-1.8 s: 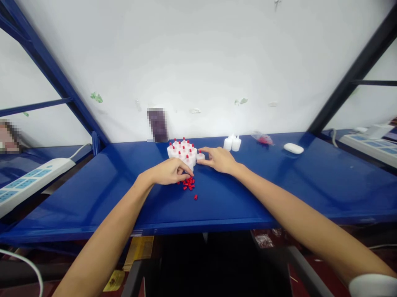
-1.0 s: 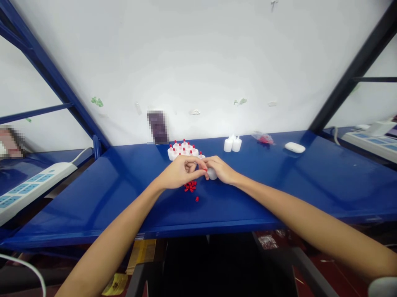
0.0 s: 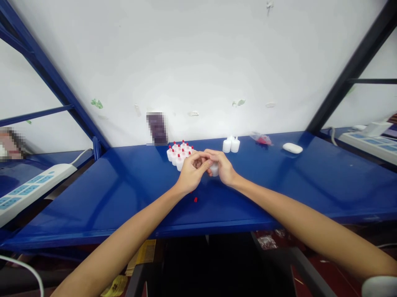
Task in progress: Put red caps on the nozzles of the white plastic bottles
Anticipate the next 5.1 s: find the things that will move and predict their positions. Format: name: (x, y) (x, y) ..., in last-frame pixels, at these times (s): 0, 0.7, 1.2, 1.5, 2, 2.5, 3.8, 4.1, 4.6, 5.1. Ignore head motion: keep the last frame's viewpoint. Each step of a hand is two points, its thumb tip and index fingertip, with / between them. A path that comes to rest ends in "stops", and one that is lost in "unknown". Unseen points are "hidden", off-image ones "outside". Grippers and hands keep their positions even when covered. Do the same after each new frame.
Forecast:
white plastic nozzle bottle: (235, 145) (235, 145) (235, 145) (235, 145) (235, 145) (235, 145) (235, 145) (243, 153) (212, 171) (204, 168)
white plastic nozzle bottle: (214, 169) (218, 155) (207, 152) (201, 151) (199, 158) stops
small red cap: hidden (178, 185) (178, 185) (178, 185) (178, 185) (178, 185) (178, 185) (178, 185) (180, 184) (195, 163)
left hand: (216, 160)/(212, 160) (168, 147)/(173, 149) (173, 150)/(173, 158) (172, 150)/(169, 160) (174, 149)/(173, 160) (188, 166)/(182, 165) (184, 159)/(182, 162) (187, 163)/(185, 168) (179, 189)/(180, 186) (197, 166)/(195, 163)
right hand: (208, 156)/(207, 164) (215, 146)/(212, 145) (207, 148)/(202, 150) (201, 147)/(200, 152) (199, 151)/(202, 155) (198, 152)/(204, 158) (238, 134)/(235, 133) (242, 143)/(242, 143) (209, 165)/(204, 167) (199, 170)/(196, 168)

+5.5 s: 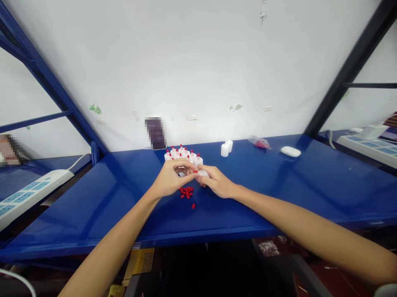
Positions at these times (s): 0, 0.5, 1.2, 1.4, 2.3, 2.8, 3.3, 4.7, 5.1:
white plastic nozzle bottle: (203, 174) (204, 181) (213, 174) (211, 174) (205, 174) (204, 179) hidden (207, 167) (206, 172)
left hand: (200, 176)/(197, 173) (204, 178)/(202, 178) (195, 172)/(195, 169) (191, 173)/(194, 172) (198, 174)/(198, 173) (200, 177)/(202, 176) (200, 175)/(203, 173) (191, 169)/(194, 169) (183, 185)/(188, 188)
right hand: (196, 178)/(199, 181) (195, 174)/(199, 187) (207, 163)/(206, 174) (205, 166)/(209, 178) (203, 169)/(199, 175) (201, 172)/(203, 183) (197, 173)/(204, 183) (208, 167)/(203, 168) (205, 175)/(200, 175)

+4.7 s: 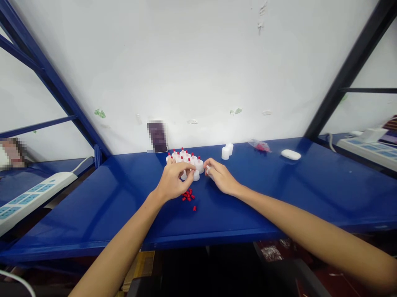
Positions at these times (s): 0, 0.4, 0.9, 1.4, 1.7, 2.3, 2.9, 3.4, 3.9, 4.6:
white plastic nozzle bottle: (208, 170) (207, 175) (204, 178) (206, 176) (208, 175) (211, 172) (204, 171) (195, 172) stops
small red cap: hidden (187, 187) (195, 183) (199, 179) hidden hidden hidden hidden hidden hidden
left hand: (193, 171)/(196, 172) (185, 188)/(189, 190) (193, 185)/(195, 186) (196, 182)/(201, 181) (201, 182)/(203, 181) (192, 164)/(192, 161) (188, 166)/(191, 160) (153, 147)/(146, 146) (161, 146)/(154, 152) (152, 154)/(153, 158)
right hand: (210, 170)/(205, 170) (206, 177)/(201, 178) (204, 181)/(199, 181) (199, 180)/(202, 187) (198, 177)/(199, 185) (207, 163)/(205, 162) (202, 174)/(197, 168) (196, 171)/(194, 166) (197, 167)/(195, 167) (197, 167)/(197, 167)

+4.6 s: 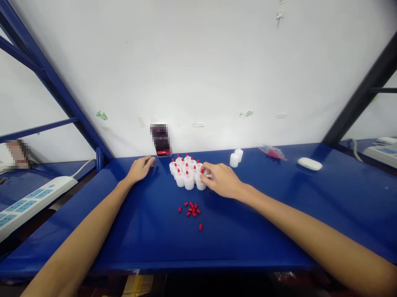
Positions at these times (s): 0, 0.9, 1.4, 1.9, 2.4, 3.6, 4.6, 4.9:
left hand: (155, 158)/(156, 162) (181, 208)/(184, 205) (226, 191)/(224, 190) (221, 184)/(218, 183) (223, 193)/(221, 194) (188, 206)/(189, 207) (214, 196)/(218, 191) (214, 197)/(213, 189)
right hand: (203, 176)/(203, 176) (210, 186)/(210, 197) (220, 187)/(218, 194) (218, 178)/(223, 194) (213, 188)/(211, 191) (218, 184)/(222, 193) (211, 188)/(202, 184) (215, 193)/(204, 187)

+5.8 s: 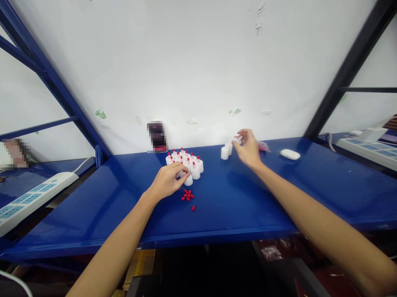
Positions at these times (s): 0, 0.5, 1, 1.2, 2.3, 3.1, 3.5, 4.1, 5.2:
white plastic nozzle bottle: (225, 153) (224, 153) (218, 160) (220, 162) (216, 170) (207, 182) (209, 178) (213, 174) (214, 176)
small red cap: hidden hidden hidden hidden (198, 199) (200, 180) hidden hidden hidden
left hand: (188, 174)/(188, 175) (186, 176)/(185, 181) (190, 196)/(193, 194) (192, 198)/(193, 199) (200, 203)/(200, 201) (204, 182)/(201, 181) (205, 183)/(205, 185) (187, 169)/(186, 170) (187, 173)/(185, 172)
right hand: (234, 142)/(237, 134) (224, 147)/(224, 139) (217, 158)/(215, 155) (218, 159)/(216, 157) (211, 174)/(213, 176) (198, 175)/(202, 187) (197, 182)/(196, 188) (207, 166)/(211, 179) (207, 166)/(209, 177)

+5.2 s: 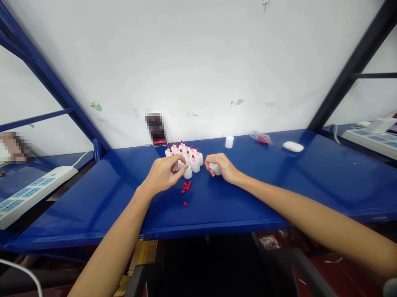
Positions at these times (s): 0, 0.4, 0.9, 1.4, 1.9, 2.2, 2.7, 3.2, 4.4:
white plastic nozzle bottle: (215, 168) (214, 168) (210, 168) (209, 173) (207, 178) (210, 172) (213, 164) (216, 157) (217, 165)
small red cap: hidden hidden (193, 182) (197, 176) (200, 173) (200, 173) (199, 172) (198, 171) (202, 166)
left hand: (186, 166)/(185, 165) (193, 184)/(186, 187) (192, 184)/(192, 186) (194, 180)/(196, 179) (197, 176)/(198, 175) (198, 179)/(201, 179) (202, 176)/(202, 178) (195, 173)/(198, 165) (189, 206)/(187, 204)
right hand: (208, 159)/(210, 170) (208, 159)/(209, 170) (202, 168)/(209, 176) (201, 171)/(203, 179) (201, 171)/(205, 183) (197, 176)/(202, 184) (198, 175)/(197, 177) (216, 162)/(212, 155) (214, 162)/(213, 163)

